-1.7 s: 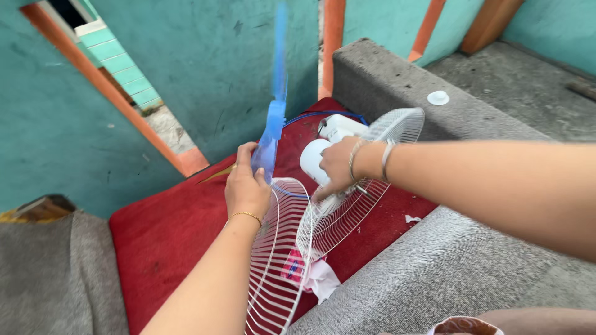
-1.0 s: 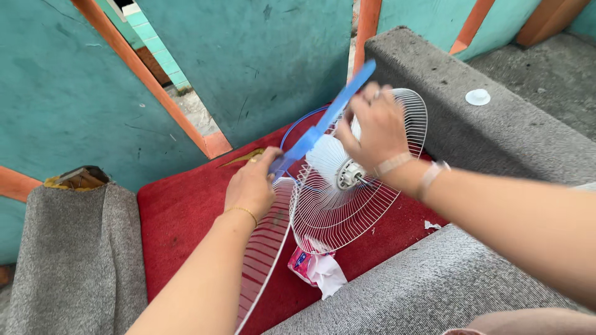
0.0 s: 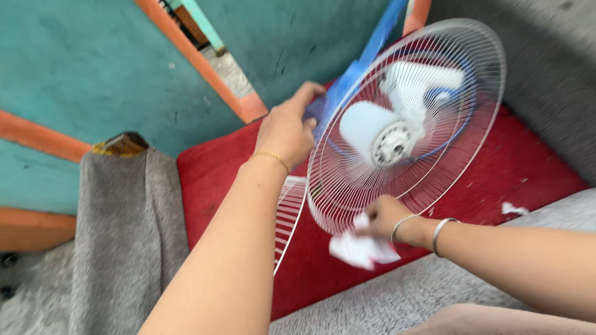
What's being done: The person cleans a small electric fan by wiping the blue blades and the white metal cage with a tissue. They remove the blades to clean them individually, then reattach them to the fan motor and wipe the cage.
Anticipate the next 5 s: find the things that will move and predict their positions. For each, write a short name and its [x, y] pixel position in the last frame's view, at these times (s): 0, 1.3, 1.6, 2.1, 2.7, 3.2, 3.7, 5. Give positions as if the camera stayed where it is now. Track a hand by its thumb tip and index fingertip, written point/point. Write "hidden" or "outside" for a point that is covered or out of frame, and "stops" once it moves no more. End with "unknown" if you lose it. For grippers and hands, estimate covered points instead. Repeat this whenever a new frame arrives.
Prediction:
blue three-blade fan propeller: [346, 84] [522, 127] [520, 85] outside outside outside outside hidden
white fan motor with rear wire cage: [377, 135] [394, 124] stops
pink tissue pack: [363, 248] outside outside hidden outside hidden hidden hidden
white tissue: [354, 248] hidden outside outside outside outside hidden hidden
left hand: [313, 119]/[321, 92] [439, 173]/[461, 146] [434, 152]/[448, 117] [543, 87]/[548, 39] outside outside outside unknown
right hand: [357, 233]/[365, 226] [509, 190]/[500, 202] [579, 142]/[564, 168] outside outside outside outside unknown

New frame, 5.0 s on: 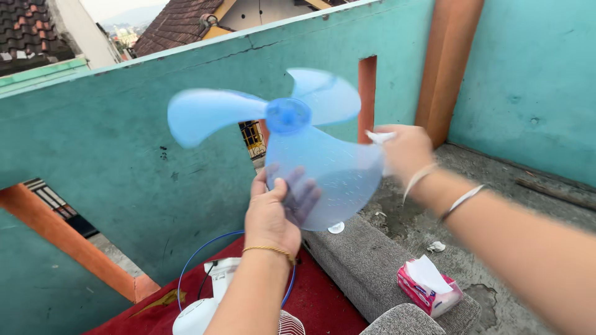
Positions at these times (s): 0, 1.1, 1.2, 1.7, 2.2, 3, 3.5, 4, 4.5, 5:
blue three-blade fan propeller: [288, 116] [245, 118] [222, 126] [193, 133] [232, 122] [244, 123] [181, 137] [147, 120] [204, 120] [210, 144]
white tissue: [380, 140] [268, 172] [268, 208] [292, 212] [317, 167] [278, 153] [299, 186] [323, 184] [326, 165] [300, 179]
left hand: [280, 179]/[276, 167] [229, 147]/[292, 135] [208, 154]/[270, 135] [192, 156]/[250, 135] [227, 145]/[265, 128] [231, 149]/[292, 136] [184, 160]/[233, 131] [159, 142]/[193, 101] [218, 128]/[242, 159] [184, 166]/[245, 142]
right hand: [373, 134]/[359, 133] [271, 190]/[258, 177] [283, 202]/[268, 194] [302, 210]/[290, 203] [316, 155]/[311, 147] [288, 146]/[281, 137] [304, 187]/[286, 185] [319, 149]/[299, 152] [320, 155]/[312, 146] [308, 191]/[292, 178]

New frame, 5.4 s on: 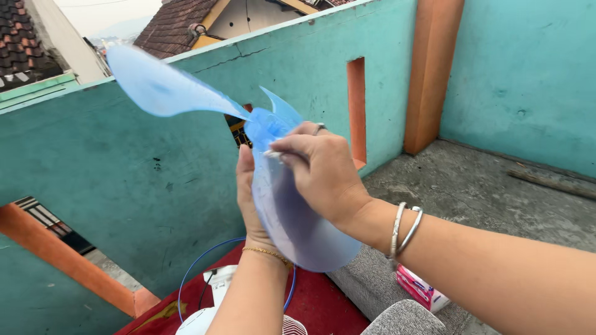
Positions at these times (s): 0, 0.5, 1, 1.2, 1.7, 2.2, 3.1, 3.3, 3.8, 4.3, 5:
blue three-blade fan propeller: [265, 128] [237, 123] [267, 122] [250, 125] [241, 140] [276, 211] [110, 130] [87, 108] [106, 85] [89, 73] [134, 41]
white tissue: [274, 154] [275, 135] [302, 148] [276, 135] [202, 81] [149, 70] [169, 169] [187, 172] [105, 224] [287, 136] [249, 68]
left hand: [237, 148]/[275, 138] [221, 156]/[276, 128] [258, 174]/[297, 144] [252, 170]/[297, 142] [280, 169]/[303, 160] [274, 186]/[287, 181] [10, 162]/[119, 113] [18, 157]/[107, 103] [68, 129]/[146, 88] [61, 146]/[122, 74] [97, 99]/[168, 103]
right hand: [286, 154]/[272, 144] [290, 140]/[269, 129] [298, 140]/[286, 140] [273, 117]/[262, 112] [232, 105]/[218, 85] [156, 117]/[160, 62] [213, 189]/[168, 172] [211, 183]/[181, 172] [183, 216]/[133, 212] [271, 102]/[256, 112] [257, 86]/[243, 68]

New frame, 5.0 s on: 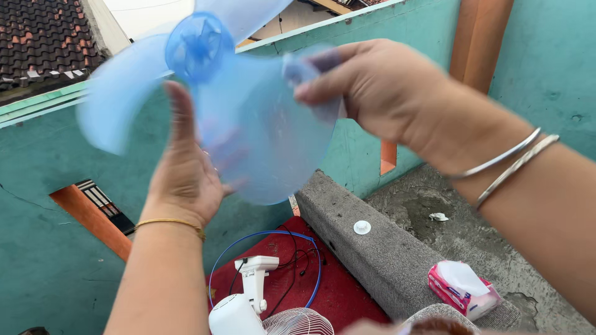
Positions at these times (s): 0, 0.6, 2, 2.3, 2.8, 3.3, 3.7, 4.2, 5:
blue three-blade fan propeller: [199, 47] [166, 144] [251, 123] [292, 131] [300, 144] [279, 115] [234, 122] [234, 118] [240, 108]
white tissue: [298, 72] [242, 188] [287, 77] [364, 91] [369, 89] [385, 81] [360, 120] [281, 169] hidden
left hand: [171, 98]/[216, 103] [176, 136]/[223, 122] [223, 119]/[292, 114] [280, 136]/[352, 149] [299, 153]/[356, 165] [221, 138]/[304, 124] [257, 109]/[287, 101] [240, 99]/[284, 106] [242, 91]/[282, 93]
right hand: [305, 89]/[292, 72] [275, 181]/[242, 180] [292, 92]/[287, 79] [353, 83]/[354, 74] [366, 78]/[367, 72] [383, 74]/[379, 72] [366, 115]/[368, 113] [297, 172]/[286, 166] [282, 134]/[272, 131]

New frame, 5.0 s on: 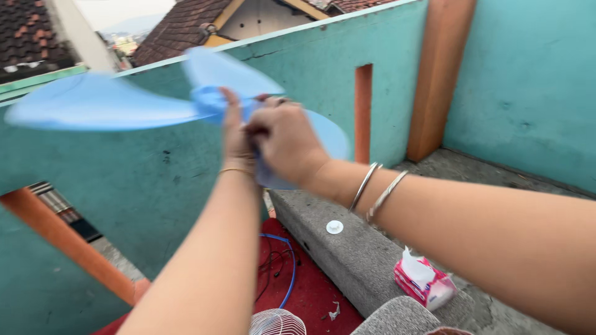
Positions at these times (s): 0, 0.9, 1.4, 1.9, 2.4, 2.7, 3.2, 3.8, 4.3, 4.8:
blue three-blade fan propeller: [214, 103] [211, 110] [195, 109] [133, 120] [197, 128] [200, 98] [246, 97] [200, 110] [223, 156] [311, 171]
white tissue: hidden [258, 125] [247, 153] [321, 114] [245, 158] [281, 130] [278, 111] [321, 140] [347, 170] hidden
white tissue: [417, 268] [417, 268] [417, 268] [417, 268] [417, 268] [417, 268] [417, 268] [417, 268] [417, 268] [412, 255]
left hand: [217, 84]/[259, 89] [203, 93]/[260, 96] [189, 94]/[246, 92] [113, 97]/[175, 80] [156, 105]/[224, 104] [177, 103]/[242, 100] [215, 109]/[267, 95] [158, 123]/[236, 103] [210, 152]/[254, 153] [329, 184]/[334, 179]
right hand: [258, 130]/[248, 126] [274, 123]/[263, 120] [257, 159]/[247, 154] [319, 96]/[309, 101] [262, 172]/[244, 152] [297, 138]/[281, 127] [277, 107]/[267, 99] [325, 138]/[312, 130] [374, 180]/[371, 146] [401, 276]/[408, 271]

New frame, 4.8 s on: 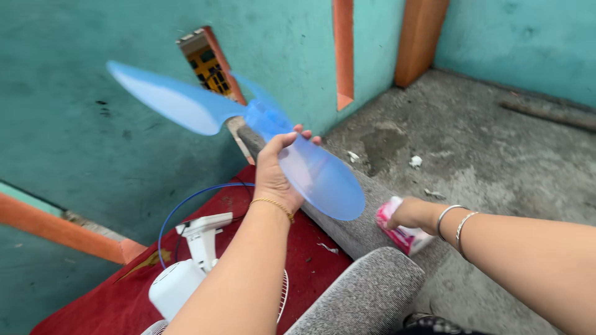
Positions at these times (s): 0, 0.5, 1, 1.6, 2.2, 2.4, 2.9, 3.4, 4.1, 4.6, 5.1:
blue three-blade fan propeller: [267, 121] [266, 142] [262, 130] [235, 27] outside outside [106, 8] [103, 13] outside outside [116, 25]
white tissue: [395, 207] [406, 167] [387, 165] outside hidden hidden hidden hidden outside hidden hidden
left hand: [292, 136]/[298, 129] [288, 154]/[294, 148] [272, 145]/[295, 137] [203, 49]/[276, 37] [142, 4]/[251, 17] outside [94, 38]/[189, 34] [143, 64]/[207, 49] [161, 82]/[197, 50] [134, 97]/[195, 86] [134, 87]/[197, 73]
right hand: [384, 226]/[392, 220] [401, 143]/[395, 134] [375, 161]/[381, 157] [327, 52]/[289, 11] outside [174, 16]/outside outside outside outside [168, 69]/[160, 42] [174, 49]/[174, 30]

